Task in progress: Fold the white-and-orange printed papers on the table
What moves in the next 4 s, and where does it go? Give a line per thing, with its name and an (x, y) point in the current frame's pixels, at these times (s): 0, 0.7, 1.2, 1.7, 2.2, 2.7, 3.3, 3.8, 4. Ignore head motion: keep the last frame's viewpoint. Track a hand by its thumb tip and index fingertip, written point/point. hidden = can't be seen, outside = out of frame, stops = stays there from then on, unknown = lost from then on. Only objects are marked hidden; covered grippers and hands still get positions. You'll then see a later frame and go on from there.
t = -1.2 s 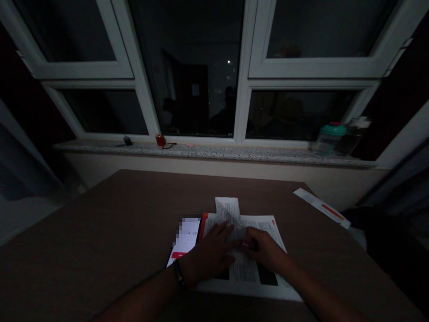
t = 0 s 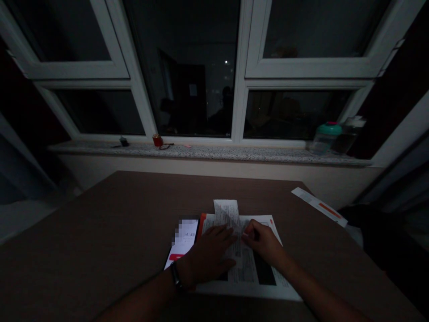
white-and-orange printed sheet: (229, 230) (227, 240) (226, 245) stops
small pink plastic tool: (246, 235) (245, 237) (244, 243) (246, 232) (244, 241) (244, 246) (246, 232) stops
left hand: (234, 266)/(240, 239) (235, 263)/(241, 249) (234, 263)/(236, 258) (233, 263)/(237, 258) (233, 264)/(241, 252) (233, 264)/(241, 251) (233, 263)/(244, 245) (233, 262)/(244, 245) (230, 257)/(244, 243)
right hand: (244, 237)/(249, 238) (244, 239)/(247, 239) (245, 246)/(246, 245) (247, 234)/(250, 235) (246, 245)/(246, 246) (246, 250)/(246, 249) (247, 233)/(248, 235) stops

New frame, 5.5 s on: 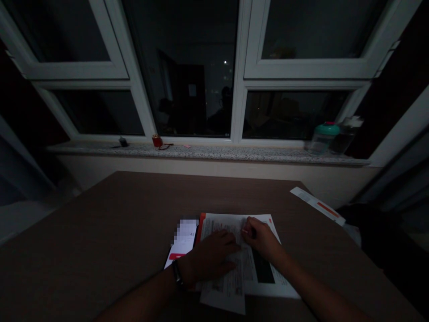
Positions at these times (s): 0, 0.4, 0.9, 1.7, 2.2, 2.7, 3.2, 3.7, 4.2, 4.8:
white-and-orange printed sheet: (225, 261) (224, 262) (224, 262) (224, 268) (224, 267) (220, 277) stops
small pink plastic tool: (245, 232) (243, 239) (247, 231) (246, 231) (247, 231) (244, 240) (245, 233) stops
right hand: (247, 234)/(249, 235) (246, 243)/(247, 242) (247, 233)/(251, 234) (247, 233)/(249, 234) (249, 232)/(250, 235) (246, 243)/(246, 243) (247, 235)/(248, 237) (248, 231)/(250, 233) (248, 232)/(248, 237) (246, 237)/(247, 243)

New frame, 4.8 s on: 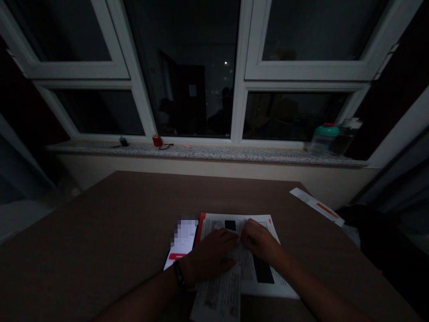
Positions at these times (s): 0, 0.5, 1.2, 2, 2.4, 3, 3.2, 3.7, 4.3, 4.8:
white-and-orange printed sheet: (221, 276) (224, 267) (224, 267) (220, 276) (220, 276) (222, 268) stops
left hand: (234, 264)/(242, 248) (239, 272)/(243, 240) (238, 278)/(243, 244) (233, 259)/(241, 250) (233, 258)/(243, 248) (237, 268)/(242, 239) stops
right hand: (246, 237)/(247, 243) (247, 230)/(250, 235) (247, 230)/(248, 233) (247, 231)/(247, 236) (246, 238)/(246, 244) (245, 241)/(245, 245) (246, 235)/(246, 240) (245, 232)/(248, 232) (244, 237)/(247, 239) (246, 234)/(247, 239)

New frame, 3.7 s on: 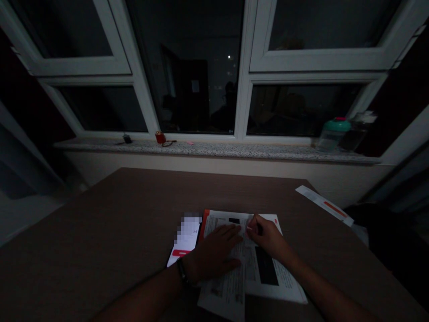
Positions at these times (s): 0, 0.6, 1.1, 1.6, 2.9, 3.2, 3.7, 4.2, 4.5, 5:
white-and-orange printed sheet: (225, 265) (225, 266) (226, 265) (226, 265) (228, 254) (228, 253) (229, 245) (229, 244) (229, 244) (229, 238)
small pink plastic tool: (249, 229) (248, 234) (249, 231) (248, 232) (247, 246) (249, 232) (247, 232) (245, 242) (247, 238) (246, 238)
left hand: (241, 267)/(246, 241) (240, 265)/(246, 239) (241, 265)/(245, 240) (241, 265)/(245, 240) (241, 269)/(245, 238) (241, 271)/(245, 237) (238, 257)/(242, 234) (237, 257)/(242, 236) (237, 257)/(243, 236) (234, 249)/(240, 234)
right hand: (249, 230)/(252, 231) (248, 236)/(251, 237) (250, 232)/(251, 238) (249, 234)/(251, 239) (249, 249)/(249, 249) (250, 233)/(252, 235) (248, 234)/(250, 235) (247, 245)/(247, 244) (248, 241)/(250, 242) (247, 237)/(249, 239)

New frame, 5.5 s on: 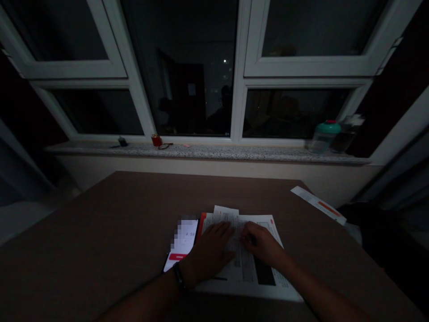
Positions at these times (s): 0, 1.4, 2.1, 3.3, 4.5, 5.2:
white-and-orange printed sheet: (227, 239) (225, 233) (226, 233) (231, 235) (238, 245) (239, 246)
small pink plastic tool: (243, 239) (243, 247) (243, 240) (248, 231) (248, 236) (248, 236)
left hand: (233, 255)/(236, 232) (232, 256)/(238, 235) (235, 262)/(238, 235) (235, 258)/(239, 236) (225, 243)/(228, 219) (231, 247)/(231, 217)
right hand: (244, 240)/(245, 241) (246, 249)/(245, 251) (245, 246)/(246, 245) (247, 234)/(250, 235) stops

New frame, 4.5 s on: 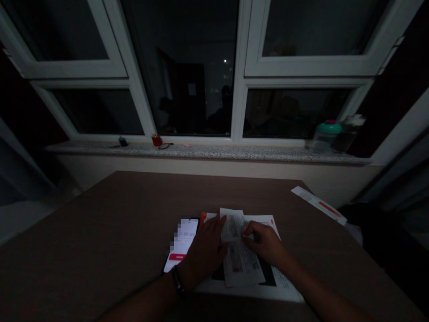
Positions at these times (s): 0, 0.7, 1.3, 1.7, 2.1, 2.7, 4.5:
white-and-orange printed sheet: (238, 245) (239, 246) (244, 242) (234, 237) (237, 238) (241, 242) (233, 242)
small pink plastic tool: (248, 236) (248, 235) (256, 220) (257, 218) (254, 222) (269, 217) (262, 216)
left hand: (225, 242)/(228, 219) (231, 247)/(231, 217) (232, 251)/(230, 213) (230, 246)/(228, 213) (235, 245)/(227, 211) (230, 258)/(245, 234) (230, 262)/(241, 240)
right hand: (246, 238)/(248, 239) (246, 237)/(248, 237) (256, 220)/(259, 225) (257, 220)/(259, 224) (254, 225)/(255, 230) (268, 220)/(270, 221) (261, 214)/(264, 219)

